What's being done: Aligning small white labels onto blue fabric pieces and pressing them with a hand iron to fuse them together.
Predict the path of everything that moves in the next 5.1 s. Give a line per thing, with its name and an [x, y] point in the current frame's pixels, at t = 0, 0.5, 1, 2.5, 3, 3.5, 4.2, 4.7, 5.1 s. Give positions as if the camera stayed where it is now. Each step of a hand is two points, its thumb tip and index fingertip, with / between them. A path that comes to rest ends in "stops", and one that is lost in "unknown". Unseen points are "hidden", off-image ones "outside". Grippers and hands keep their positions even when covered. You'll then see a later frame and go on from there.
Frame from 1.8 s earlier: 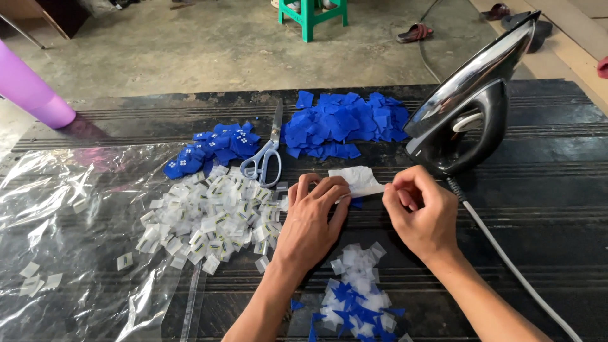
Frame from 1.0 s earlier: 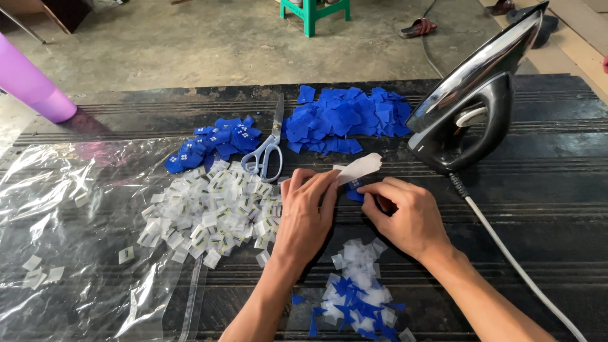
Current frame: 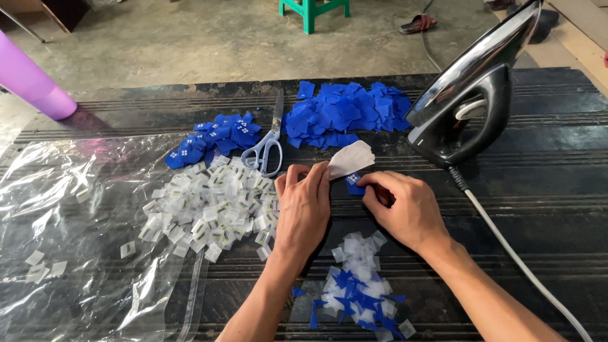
white pressing sheet: [350, 160] [348, 163] [325, 175] [298, 165] stops
left hand: [327, 175]/[331, 170] [335, 181]/[339, 172] [325, 178]/[316, 184] [359, 196]/[347, 179] [355, 196]/[348, 183] [353, 191]/[356, 185] [352, 190]/[354, 184] [348, 186]/[351, 178] [345, 191]/[346, 168]
right hand: [366, 187]/[358, 184] [368, 187]/[359, 185] [367, 188]/[361, 187] [360, 188]/[360, 175] [356, 187]/[356, 175] [358, 188]/[357, 176] [357, 191]/[357, 173] [380, 182]/[383, 177] [348, 189]/[357, 183]

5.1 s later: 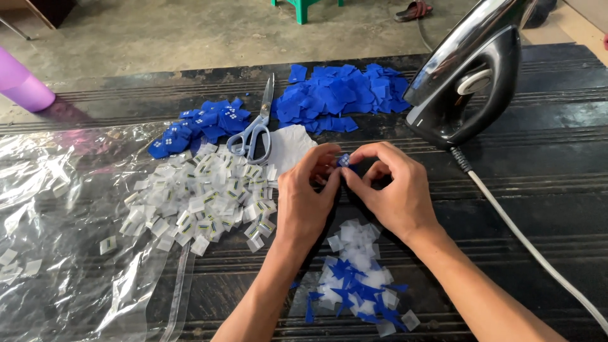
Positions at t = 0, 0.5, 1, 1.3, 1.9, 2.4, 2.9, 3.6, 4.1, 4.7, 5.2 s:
blue fabric piece with white logo: [346, 163] [344, 166] [344, 173] [344, 172] [339, 172] [337, 171] [349, 184] [346, 183] [346, 182] [331, 167] [231, 111]
clear label backing film: [344, 160] [344, 161] [343, 161] [353, 160] [357, 247] hidden hidden hidden hidden hidden hidden
left hand: [339, 173]/[339, 148] [337, 173]/[334, 142] [337, 171]/[334, 143] [334, 170]/[332, 144] [329, 167]/[332, 152] [328, 166]/[333, 153] [342, 173]/[332, 151] [338, 172]/[328, 155] [338, 172]/[329, 155] [327, 160]/[322, 147] [224, 114]/[226, 106]
right hand: [342, 170]/[351, 163] [341, 169]/[347, 163] [343, 165]/[348, 162] [358, 159]/[355, 158] [355, 252]/[353, 243] [356, 205]/[362, 216] [353, 173]/[354, 164] [361, 164]/[360, 163] [361, 166]/[359, 164] [354, 171]/[356, 171] [350, 172]/[354, 173]

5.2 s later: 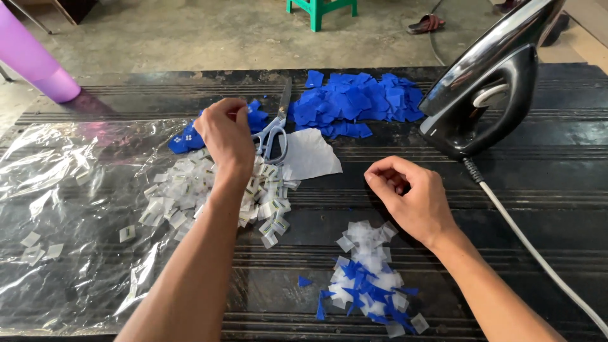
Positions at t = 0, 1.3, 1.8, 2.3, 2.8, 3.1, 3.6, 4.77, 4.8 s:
plain blue fabric piece: hidden hidden [360, 135] [359, 139] [361, 166] [362, 169] [362, 177] stops
left hand: [245, 113]/[248, 106] [347, 171]/[350, 164] [343, 173]/[348, 152] [346, 173]/[347, 147] [346, 176]/[347, 144] [334, 173]/[333, 146] [332, 173]/[329, 162] [254, 189]/[259, 174] [255, 187]/[259, 173]
right hand: [367, 176]/[370, 177] [343, 137]/[355, 129] [359, 145]/[357, 139] [367, 149]/[363, 143] [362, 172]/[359, 170] [367, 169]/[368, 159] [365, 177]/[368, 164] [374, 164]/[373, 165] [374, 163]/[373, 165]

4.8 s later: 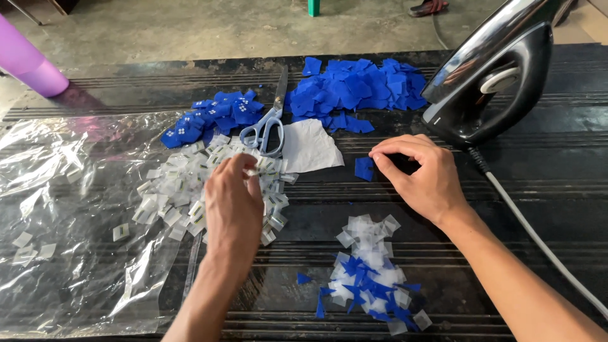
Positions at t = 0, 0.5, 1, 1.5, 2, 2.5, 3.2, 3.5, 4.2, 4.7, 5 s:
small translucent white label: hidden hidden hidden hidden hidden hidden hidden [233, 162] [271, 142] [382, 149] [381, 148]
left hand: [251, 181]/[255, 166] [248, 225]/[259, 189] [227, 194]/[237, 175] [209, 254]/[224, 230] [224, 204]/[232, 197] [245, 199]/[248, 188] [234, 167]/[243, 164] [230, 162]/[227, 160] [267, 143]/[277, 135] [378, 153]/[384, 145] [376, 160]/[386, 151]
right hand: [375, 155]/[374, 157] [376, 154]/[374, 157] [377, 157]/[375, 159] [377, 157]/[372, 161] [377, 158]/[371, 163] [377, 158]/[373, 162] [378, 158]/[372, 163] [377, 158]/[375, 160] [377, 156]/[375, 158] [380, 150]/[376, 144] [382, 143]/[376, 137]

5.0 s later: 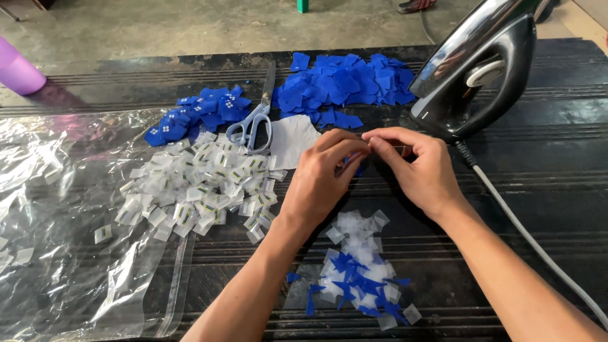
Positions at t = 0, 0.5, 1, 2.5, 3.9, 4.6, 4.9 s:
small translucent white label: [368, 143] [365, 150] [363, 149] [360, 152] [356, 158] stops
left hand: [363, 156]/[372, 146] [359, 157]/[366, 143] [356, 151]/[362, 140] [356, 152]/[357, 145] [353, 171]/[348, 156] [352, 174]/[347, 162] [351, 174]/[347, 162]
right hand: [369, 138]/[363, 132] [366, 151]/[365, 135] [362, 152]/[363, 138] [359, 158]/[362, 151] [358, 163]/[360, 148] [355, 162]/[355, 144] [356, 164]/[356, 144]

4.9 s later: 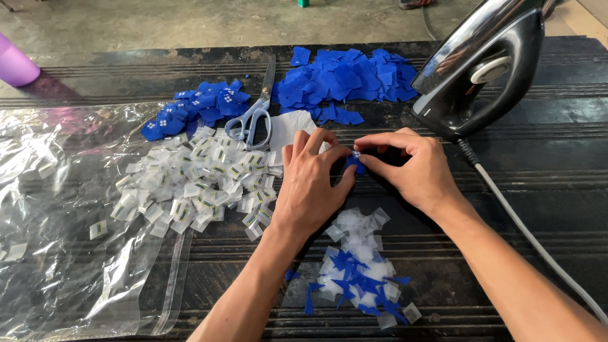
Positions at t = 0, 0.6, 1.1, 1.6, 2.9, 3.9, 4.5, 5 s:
white pressing sheet: [290, 127] [290, 127] [290, 127] [298, 129] [366, 161] stops
left hand: [352, 171]/[347, 159] [353, 171]/[346, 159] [353, 170]/[347, 159] [323, 173]/[322, 140] [340, 156]/[331, 121] [351, 160]/[340, 141] [351, 170]/[345, 150] [351, 172]/[345, 148]
right hand: [357, 161]/[357, 140] [356, 160]/[357, 138] [358, 154]/[358, 132] [387, 143]/[371, 136] [377, 138]/[381, 148] [366, 152]/[370, 142] [360, 159]/[367, 148] [375, 139]/[375, 143]

